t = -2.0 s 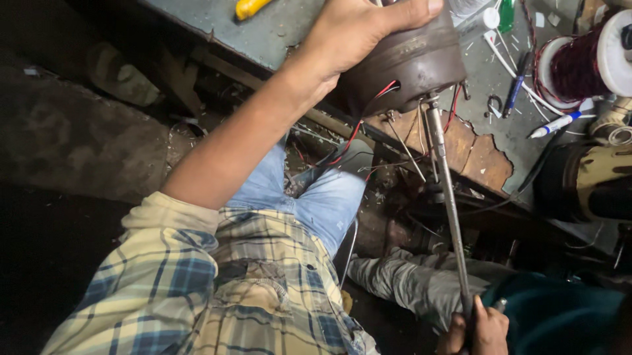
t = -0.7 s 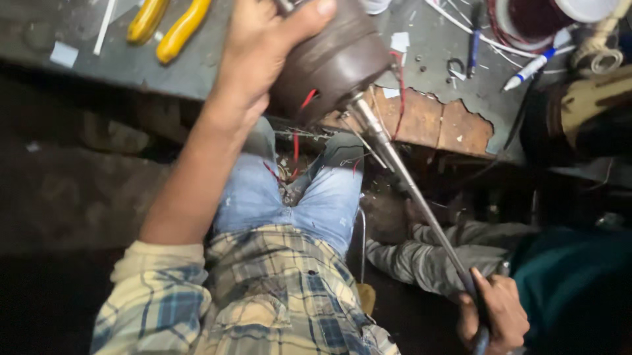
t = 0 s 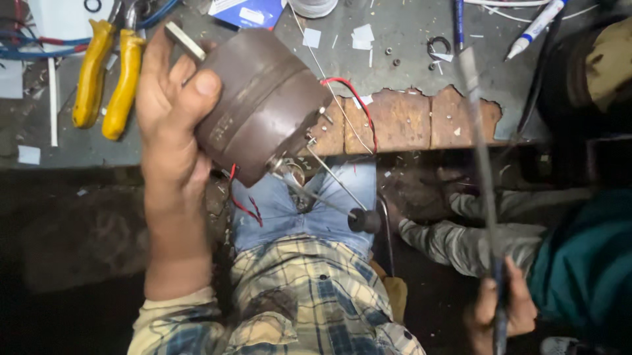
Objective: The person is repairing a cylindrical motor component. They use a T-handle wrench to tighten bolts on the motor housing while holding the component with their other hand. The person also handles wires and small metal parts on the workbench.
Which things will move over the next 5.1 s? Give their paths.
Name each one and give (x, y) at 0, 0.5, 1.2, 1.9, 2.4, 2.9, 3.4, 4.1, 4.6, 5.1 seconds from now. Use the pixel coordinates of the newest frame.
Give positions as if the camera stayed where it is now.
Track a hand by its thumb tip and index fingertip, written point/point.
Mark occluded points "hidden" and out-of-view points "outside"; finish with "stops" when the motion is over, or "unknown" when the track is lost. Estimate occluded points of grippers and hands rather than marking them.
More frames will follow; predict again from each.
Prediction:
brown cylindrical motor with wires: (261, 106) (245, 132) (252, 139) (258, 137) (257, 135) (257, 135) (246, 135) (236, 147) (234, 148) (239, 144)
T-handle socket wrench: (488, 197) (495, 106) (480, 29) stops
white thread spool: (315, 7) (315, 7) (315, 7) (315, 7) outside outside stops
blue ballpoint pen: (459, 22) (459, 22) (459, 22) (459, 22) (459, 22) (459, 22) (488, 42) (519, 63) (498, 48) (498, 48)
long white insulation sleeves: (504, 3) (504, 3) (504, 3) (504, 3) (504, 3) (504, 3) (504, 3) (435, 54) (424, 37) (424, 37)
left hand: (208, 86)/(181, 16) (181, 120)/(164, 45) (189, 127)/(173, 50) (193, 126)/(182, 52) (195, 127)/(180, 49) (194, 129)/(178, 48) (184, 130)/(172, 50) (172, 142)/(165, 66) (168, 146)/(165, 72) (170, 139)/(166, 62)
right hand: (496, 276)/(508, 264) (497, 184)/(513, 165) (402, 62)/outside outside unknown

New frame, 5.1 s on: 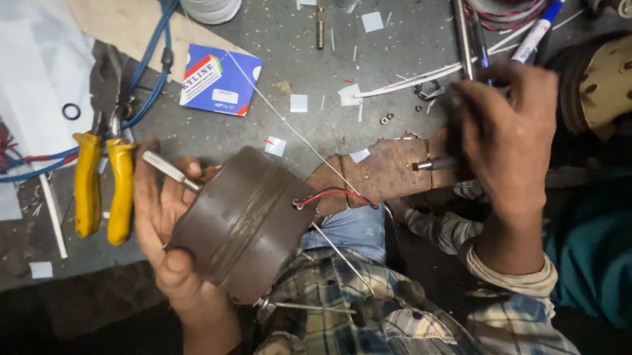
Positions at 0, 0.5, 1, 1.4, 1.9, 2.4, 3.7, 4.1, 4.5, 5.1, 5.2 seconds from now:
brown cylindrical motor with wires: (245, 225) (244, 215) (247, 205) (253, 197) (256, 196) (245, 209) (251, 219) (247, 224) (250, 224) stops
small metal nut: (384, 120) (384, 120) (384, 120) (384, 120) (384, 120) (384, 120) (384, 120) (384, 120) (384, 120) (421, 121) (404, 150)
left hand: (181, 259)/(156, 149) (183, 249)/(157, 140) (183, 240)/(152, 133) (190, 229)/(159, 132) (193, 227)/(160, 131) (287, 255)/(150, 160) (297, 234)/(185, 187) (299, 236)/(183, 199) (298, 233)/(179, 200) (306, 231)/(186, 198) (310, 230)/(191, 200)
right hand: (451, 105)/(453, 90) (408, 121)/(403, 97) (417, 107)/(411, 92) (422, 110)/(417, 97) (378, 219)/(374, 208) (341, 222)/(317, 192) (349, 217)/(332, 186) (346, 217)/(326, 186) (428, 231)/(416, 219) (427, 115)/(433, 105) (421, 141)/(429, 129)

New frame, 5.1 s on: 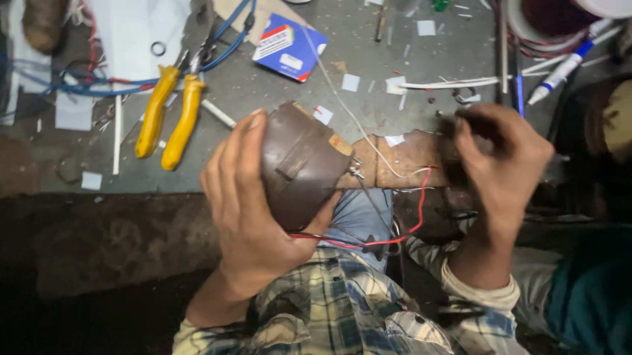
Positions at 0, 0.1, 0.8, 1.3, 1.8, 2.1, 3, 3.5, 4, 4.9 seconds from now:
small metal nut: (458, 114) (442, 132) (373, 171) (365, 177) (358, 176) (356, 175) (363, 172) (369, 171) (367, 170) (353, 166)
left hand: (338, 192)/(256, 122) (342, 191)/(260, 124) (348, 191)/(274, 124) (341, 194)/(267, 127) (336, 194)/(262, 126) (335, 193)/(262, 127) (344, 185)/(268, 121) (346, 189)/(272, 123) (346, 192)/(274, 124) (335, 187)/(263, 123)
right hand: (458, 121)/(466, 112) (451, 140)/(461, 129) (380, 178)/(394, 167) (367, 183)/(384, 173) (362, 181)/(371, 170) (362, 186)/(367, 176) (365, 171)/(373, 164) (373, 169)/(382, 159) (371, 176)/(382, 163) (355, 177)/(362, 167)

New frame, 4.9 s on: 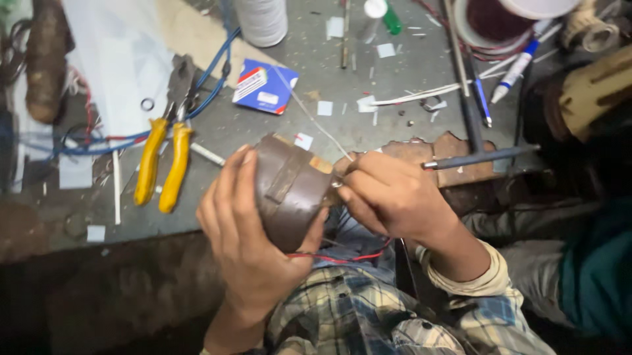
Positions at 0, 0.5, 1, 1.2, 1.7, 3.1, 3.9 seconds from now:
brown cylindrical motor with wires: (286, 191) (275, 193) (265, 176) (274, 161) (290, 155) (239, 137) (252, 144)
T-handle socket wrench: (461, 69) (461, 69) (461, 69) (461, 69) (461, 69) (491, 153) (448, 198)
small metal nut: (337, 183) (319, 186) hidden hidden hidden hidden hidden
left hand: (322, 205)/(245, 157) (306, 202)/(232, 155) (297, 191)/(219, 151) (306, 172)/(224, 134) (328, 194)/(240, 137) (176, 175)/(123, 116) (277, 172)/(184, 129)
right hand: (341, 193)/(347, 183) (328, 201)/(337, 189) (327, 184)/(340, 171) (331, 162)/(346, 157) (452, 173)/(475, 134) (505, 208)/(493, 197) (501, 256)/(503, 239)

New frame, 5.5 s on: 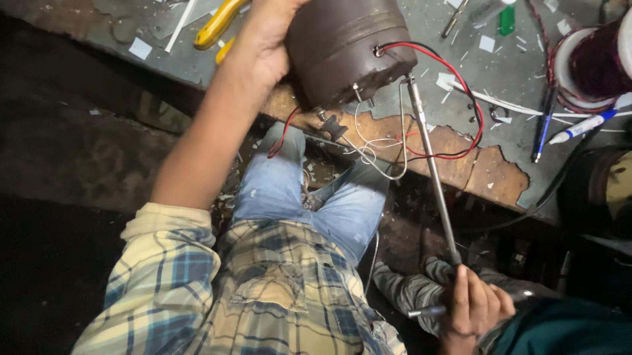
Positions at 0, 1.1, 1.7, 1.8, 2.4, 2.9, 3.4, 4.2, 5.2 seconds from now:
T-handle socket wrench: (439, 202) (462, 202) (468, 200) (470, 200) (464, 199) (472, 205) (473, 211) (483, 215) (473, 195)
right hand: (456, 277)/(459, 266) (471, 296)/(530, 283) (521, 284)/(523, 270) (514, 290)/(531, 286) (495, 296)/(524, 279) (519, 312)/(541, 295) (508, 308)/(534, 291) (513, 302)/(541, 293) (532, 283)/(501, 268)

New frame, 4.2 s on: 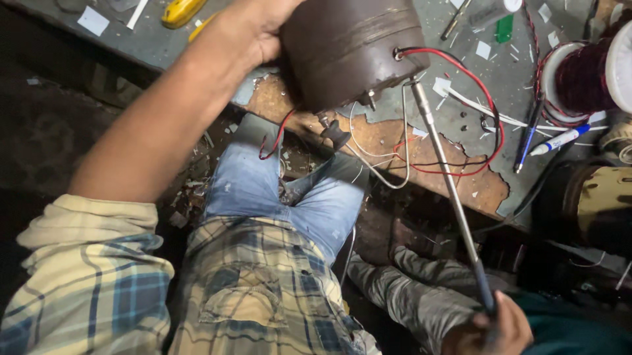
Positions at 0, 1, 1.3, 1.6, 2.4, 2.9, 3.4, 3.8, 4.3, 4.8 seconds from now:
brown cylindrical motor with wires: (354, 49) (356, 43) (357, 41) (359, 43) (361, 44) (367, 38) (370, 35) (368, 37) stops
T-handle socket wrench: (460, 217) (451, 196) (456, 199) (467, 209) (450, 200) (459, 200) (455, 201) (451, 197) (449, 199) (447, 209)
left hand: (377, 49)/(383, 52) (382, 46)/(387, 49) (385, 41)/(389, 46) (372, 18)/(379, 27) outside outside (396, 6)/(408, 27) (396, 17)/(407, 32) outside (392, 42)/(403, 46)
right hand: (481, 301)/(507, 293) (500, 282)/(472, 267) (479, 297)/(499, 287) (480, 290)/(499, 275) (456, 274)/(482, 260) (500, 295)/(510, 293) (451, 283)/(500, 264) (481, 269)/(492, 259) (484, 270)/(455, 252) (455, 271)/(464, 260)

